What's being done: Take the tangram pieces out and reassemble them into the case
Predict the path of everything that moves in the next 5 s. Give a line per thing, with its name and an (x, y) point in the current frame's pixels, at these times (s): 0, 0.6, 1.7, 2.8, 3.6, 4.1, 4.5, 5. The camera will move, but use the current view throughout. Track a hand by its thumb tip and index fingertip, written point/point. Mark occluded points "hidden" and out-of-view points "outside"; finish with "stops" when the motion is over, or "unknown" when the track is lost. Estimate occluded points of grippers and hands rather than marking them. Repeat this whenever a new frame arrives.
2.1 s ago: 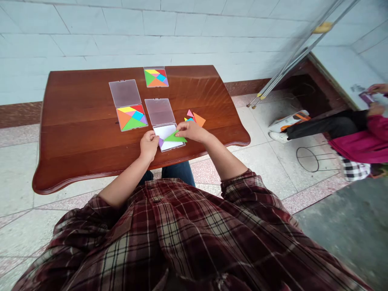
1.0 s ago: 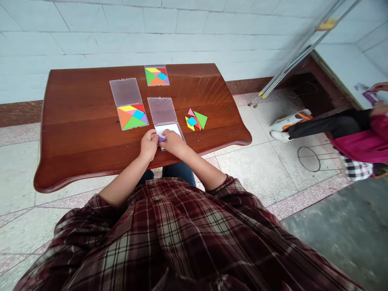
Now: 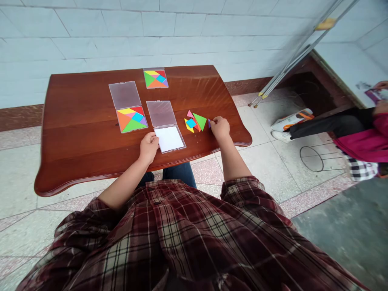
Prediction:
large green triangle piece: (201, 121) (199, 120) (183, 124) (167, 136) (167, 135) (167, 135) (167, 132) (166, 128)
left hand: (158, 139)/(159, 135) (157, 143)/(158, 142) (167, 162)/(164, 145) (165, 158)/(164, 155) (164, 158)/(164, 155) (164, 158)/(164, 155) (164, 154)/(163, 151) (167, 150)/(166, 142)
right hand: (212, 122)/(211, 122) (196, 124)/(203, 120) (187, 123)/(190, 124) (173, 143)/(173, 143) (171, 141)/(172, 136) (171, 141)/(171, 137) (171, 139)/(171, 134) (170, 135)/(170, 130)

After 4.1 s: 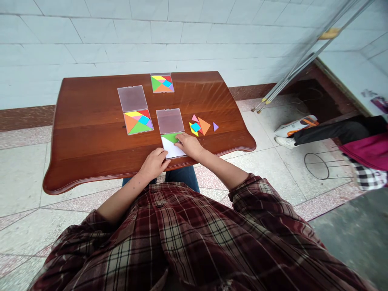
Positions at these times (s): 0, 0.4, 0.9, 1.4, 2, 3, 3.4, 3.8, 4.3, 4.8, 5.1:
left hand: (169, 160)/(168, 158) (168, 156)/(168, 153) (172, 152)/(170, 144) unknown
right hand: (175, 144)/(176, 140) (176, 141)/(176, 136) (175, 137)/(175, 133) (174, 137)/(174, 134) (191, 138)/(188, 136) (219, 129)/(219, 124) (211, 128)/(210, 125) (200, 132)/(199, 127) (197, 130)/(197, 124) (196, 127)/(197, 121) (198, 125)/(197, 124)

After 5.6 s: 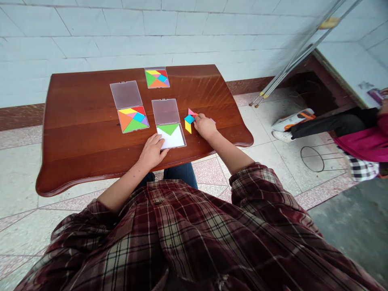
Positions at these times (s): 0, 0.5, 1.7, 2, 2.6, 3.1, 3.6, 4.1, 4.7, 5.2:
large orange triangle piece: hidden (202, 122) (201, 124) (183, 135) (183, 134) (181, 135) stops
right hand: (195, 122)/(195, 121) (199, 126)/(201, 114) (204, 122)/(206, 123) (185, 132)/(187, 132) (188, 129)/(185, 130) (181, 126)/(177, 127) (178, 131)/(177, 130) (176, 135)/(176, 131) (204, 128)/(202, 126) (186, 122)/(188, 115)

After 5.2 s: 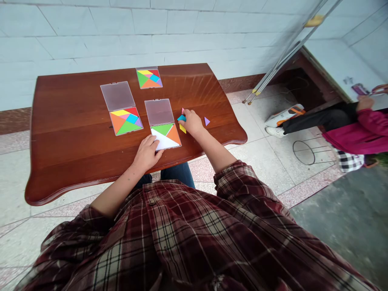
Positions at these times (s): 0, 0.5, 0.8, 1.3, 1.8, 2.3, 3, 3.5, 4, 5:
red triangle piece: (188, 118) (188, 118) (187, 117) (188, 116) (186, 111) (186, 109) (189, 113) (190, 114) (188, 116) (164, 133)
blue square piece: (181, 119) (190, 127) (192, 130) stops
left hand: (162, 150)/(161, 143) (162, 150)/(160, 143) (162, 149)/(161, 143) (162, 150)/(160, 143) (162, 150)/(161, 142) (162, 150)/(160, 143) (162, 151)/(161, 144) (162, 151)/(160, 144) (162, 150)/(160, 144) (155, 145)/(155, 142)
right hand: (180, 122)/(182, 115) (188, 131)/(190, 123) (189, 121)/(191, 118) (187, 119)/(190, 118) (190, 119)/(189, 115) (184, 117)/(185, 107) (189, 119)/(188, 114) (193, 119)/(190, 114) (196, 121)/(188, 111) (166, 131)/(167, 129)

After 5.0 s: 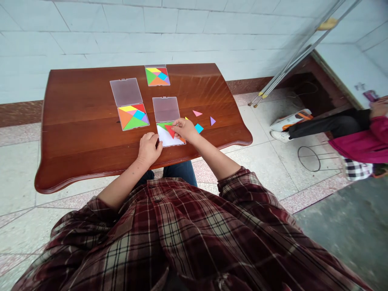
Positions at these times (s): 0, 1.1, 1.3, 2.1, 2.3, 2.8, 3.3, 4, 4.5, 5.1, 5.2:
red triangle piece: (170, 130) (161, 132) stops
right hand: (172, 128)/(173, 127) (175, 125)/(169, 126) (176, 126)/(171, 128) (166, 133)/(166, 132) (166, 132)/(166, 131) (202, 129)/(203, 125) (200, 132)/(201, 125) (186, 128)/(186, 122) stops

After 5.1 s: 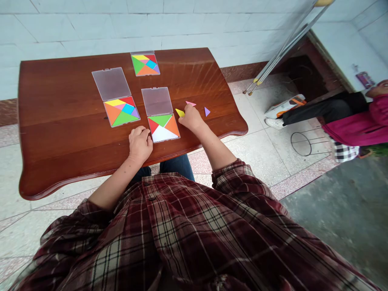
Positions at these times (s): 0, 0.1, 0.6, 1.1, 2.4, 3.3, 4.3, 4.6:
yellow parallelogram piece: (180, 112) (180, 112) (172, 132) (168, 137) (170, 135) (166, 135) (170, 135) (170, 135)
right hand: (180, 118)/(182, 111) (181, 119)/(181, 113) (176, 137)/(172, 134) (173, 141)/(165, 132) (173, 130)/(171, 135) (170, 136)/(165, 133) (190, 125)/(192, 118) (190, 124)/(193, 119)

